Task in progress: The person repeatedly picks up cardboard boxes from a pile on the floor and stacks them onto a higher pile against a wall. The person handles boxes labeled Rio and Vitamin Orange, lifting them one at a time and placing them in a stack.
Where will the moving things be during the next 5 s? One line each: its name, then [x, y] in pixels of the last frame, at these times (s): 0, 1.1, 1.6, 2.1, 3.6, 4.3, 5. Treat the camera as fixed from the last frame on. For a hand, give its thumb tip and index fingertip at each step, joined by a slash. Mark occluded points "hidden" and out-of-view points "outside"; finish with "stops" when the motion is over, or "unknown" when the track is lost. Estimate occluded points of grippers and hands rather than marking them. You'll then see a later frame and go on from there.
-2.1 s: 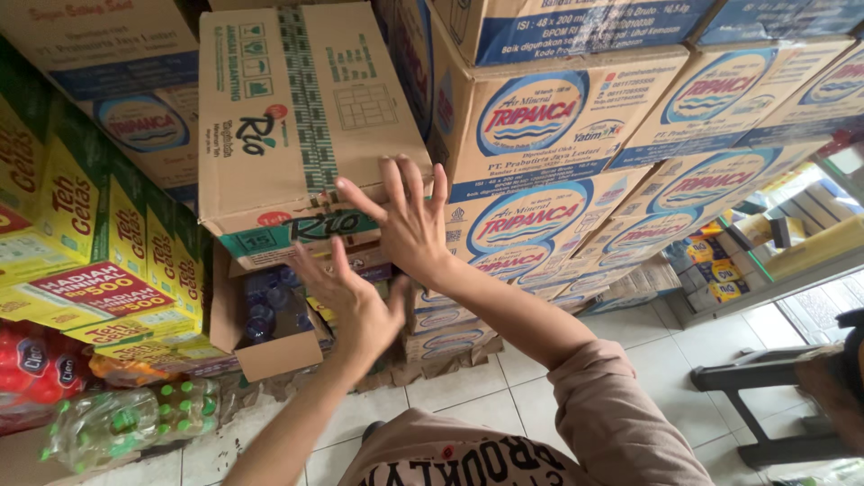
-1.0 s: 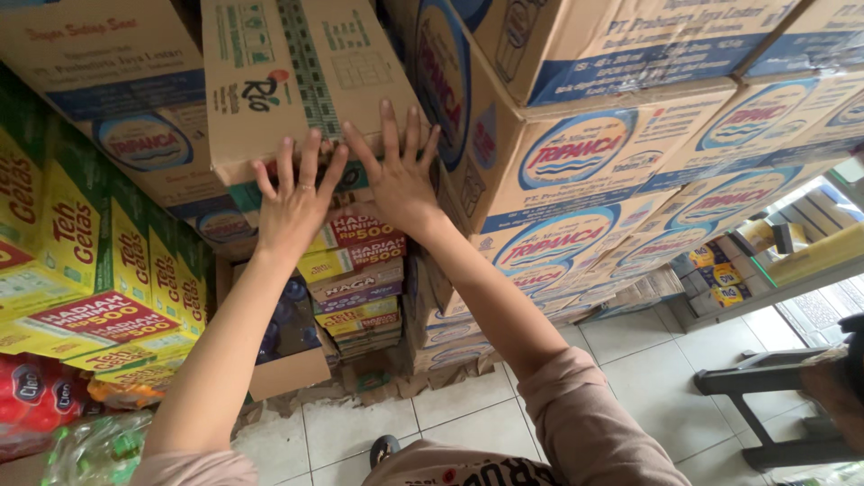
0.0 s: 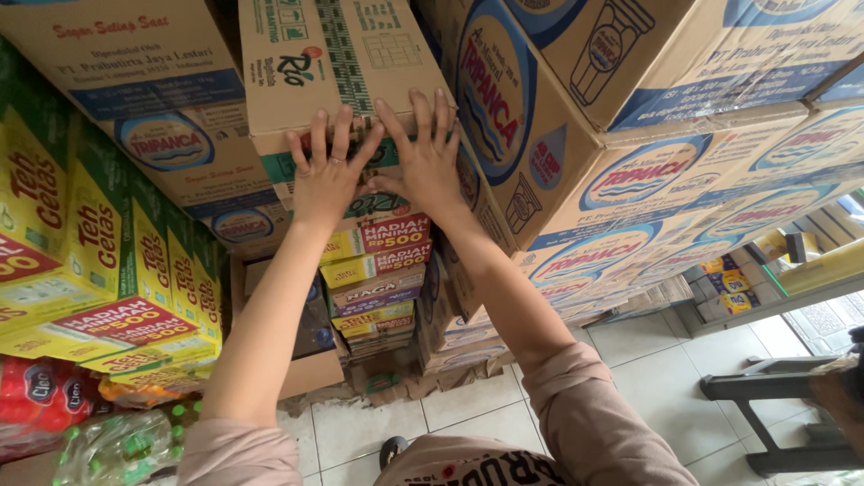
Rio cardboard box with printed top: [346, 76] [335, 76] [361, 123] [361, 123] hidden hidden hidden
left hand: [377, 184]/[378, 131] [345, 170]/[362, 119] [378, 274]/[366, 219] [399, 433]/[394, 408] outside outside outside
right hand: [372, 184]/[379, 107] [367, 163]/[367, 97] [390, 255]/[375, 221] [408, 421]/[399, 406] outside outside outside

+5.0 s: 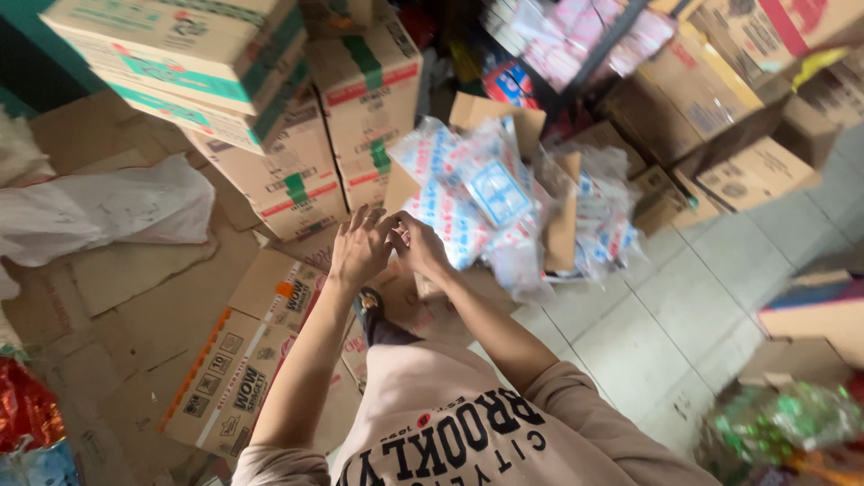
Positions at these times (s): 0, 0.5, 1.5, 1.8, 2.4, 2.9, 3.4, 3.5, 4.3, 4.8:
Rio cardboard box with printed top: [182, 43] [182, 43] [156, 5] [185, 18] [207, 38] [213, 49] [213, 46] [213, 47] [237, 71] [251, 71]
left hand: [390, 240]/[395, 219] [291, 151]/[288, 121] [197, 43]/[179, 19] [195, 36]/[177, 7] [178, 16]/outside [156, 7]/[156, 14] outside/[167, 10] outside/[166, 7] [167, 10]/[196, 31] [177, 19]/[203, 17]
right hand: [390, 235]/[393, 220] [311, 150]/[311, 139] [263, 60]/[278, 75] [293, 53]/[302, 71] [325, 72]/[326, 79] [324, 72]/[323, 77] [320, 68]/[314, 74] [322, 72]/[315, 81] [347, 107]/[336, 110] [364, 111]/[369, 111]

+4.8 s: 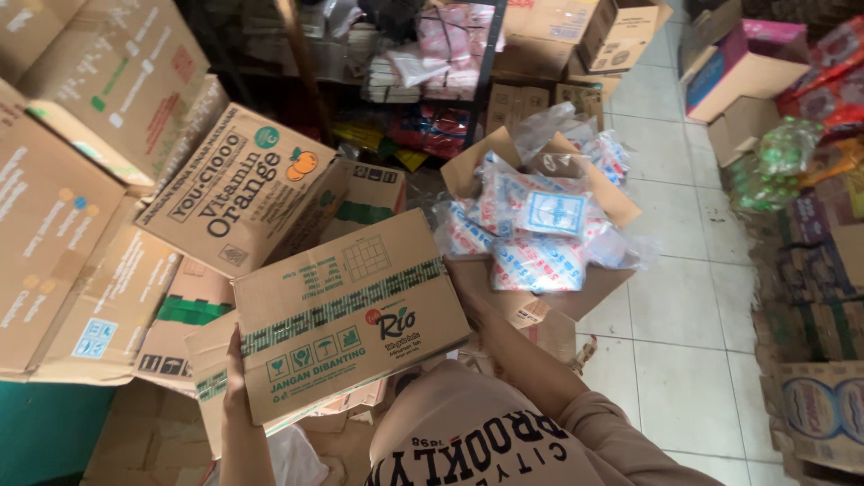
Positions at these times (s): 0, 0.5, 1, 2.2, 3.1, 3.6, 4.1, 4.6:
Rio cardboard box with printed top: [351, 315] [424, 292] [544, 278] [726, 251] outside outside outside outside
left hand: [235, 350]/[240, 325] [314, 289]/[339, 278] [437, 238]/[456, 240] [656, 188]/[656, 193] [785, 110]/[781, 119] outside outside outside
right hand: [446, 247]/[435, 244] [521, 251]/[498, 253] [682, 261]/[629, 255] outside/[839, 277] outside outside outside outside

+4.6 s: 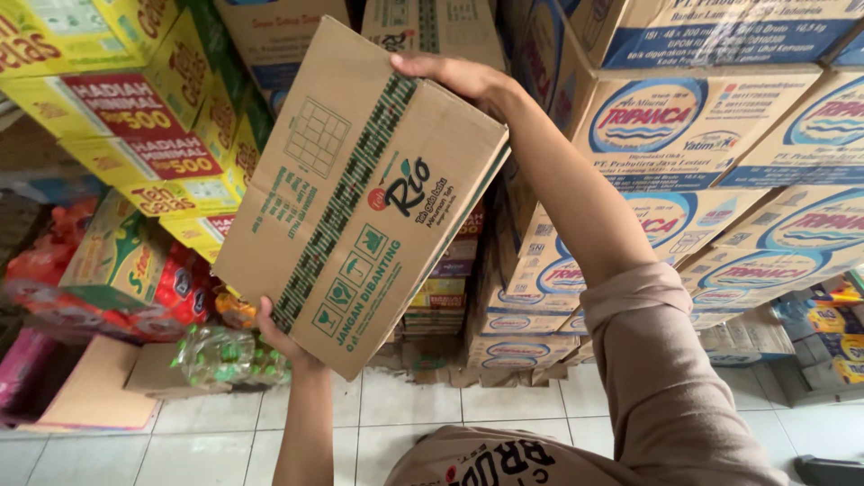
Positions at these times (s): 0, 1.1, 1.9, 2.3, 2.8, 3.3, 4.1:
Rio cardboard box with printed top: [362, 196] [367, 129] [410, 105] [405, 76] [393, 3] outside outside
left hand: [260, 300]/[291, 265] [290, 214]/[315, 191] [344, 188]/[369, 181] [365, 154]/[367, 148] [394, 41]/[368, 49] [374, 37]/[361, 32] [378, 16]/[361, 8]
right hand: [397, 64]/[394, 61] [411, 41]/[417, 2] [417, 236]/[415, 224] [437, 181]/[439, 162] outside outside outside

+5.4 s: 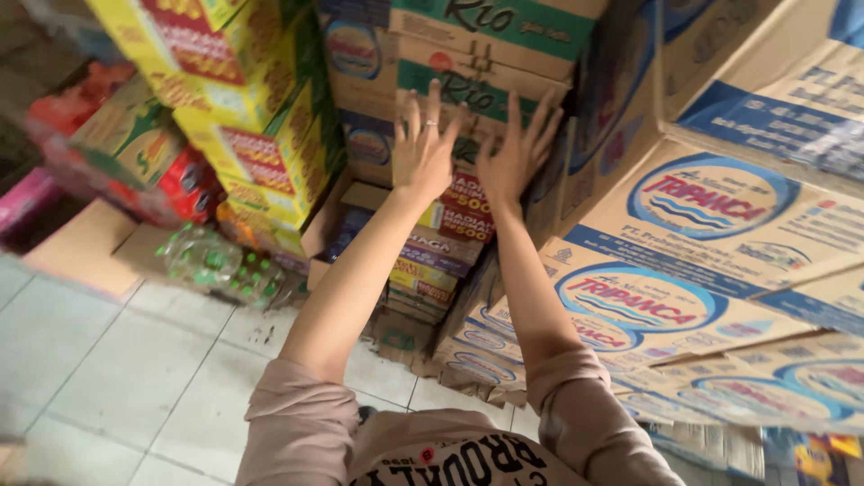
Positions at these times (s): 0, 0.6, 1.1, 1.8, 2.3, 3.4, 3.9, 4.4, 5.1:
left hand: [437, 154]/[463, 107] [413, 273]/[404, 249] [342, 442]/[320, 429] outside outside outside unknown
right hand: [494, 132]/[511, 92] [437, 277]/[443, 244] [366, 413]/[357, 384] outside outside outside outside outside outside

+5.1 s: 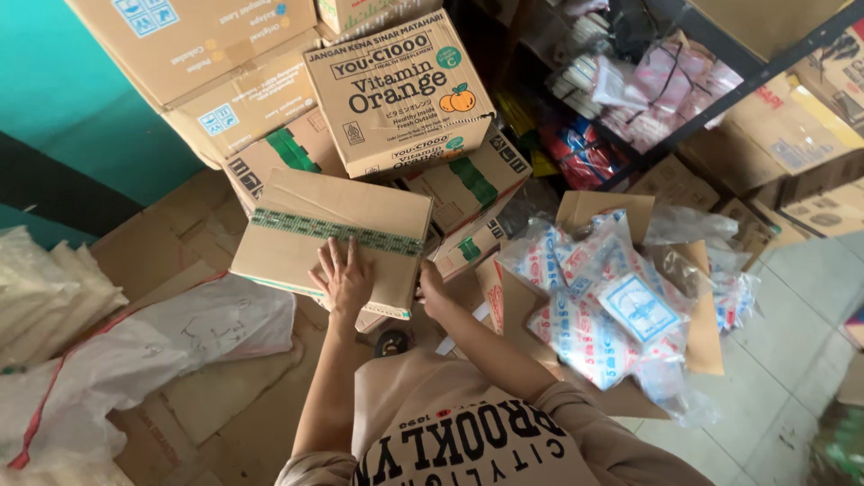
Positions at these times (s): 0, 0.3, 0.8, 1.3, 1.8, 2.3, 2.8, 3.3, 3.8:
Rio cardboard box with plain green-taped top: [335, 243] [336, 237] [342, 248] [338, 257] [349, 259] [422, 270] [552, 358] outside outside
left hand: [370, 262]/[350, 238] [337, 229]/[317, 207] [303, 211]/[262, 199] [288, 207]/[248, 215] [300, 197]/[264, 207] [373, 204]/[344, 213] [497, 253]/[469, 253] [629, 333]/[603, 326] [748, 369]/[710, 358]
right hand: [421, 261]/[410, 265] [429, 251]/[414, 255] [431, 258]/[416, 258] [428, 263]/[410, 270] [423, 269]/[424, 265] [474, 310]/[521, 291] [617, 448]/[676, 429] outside outside

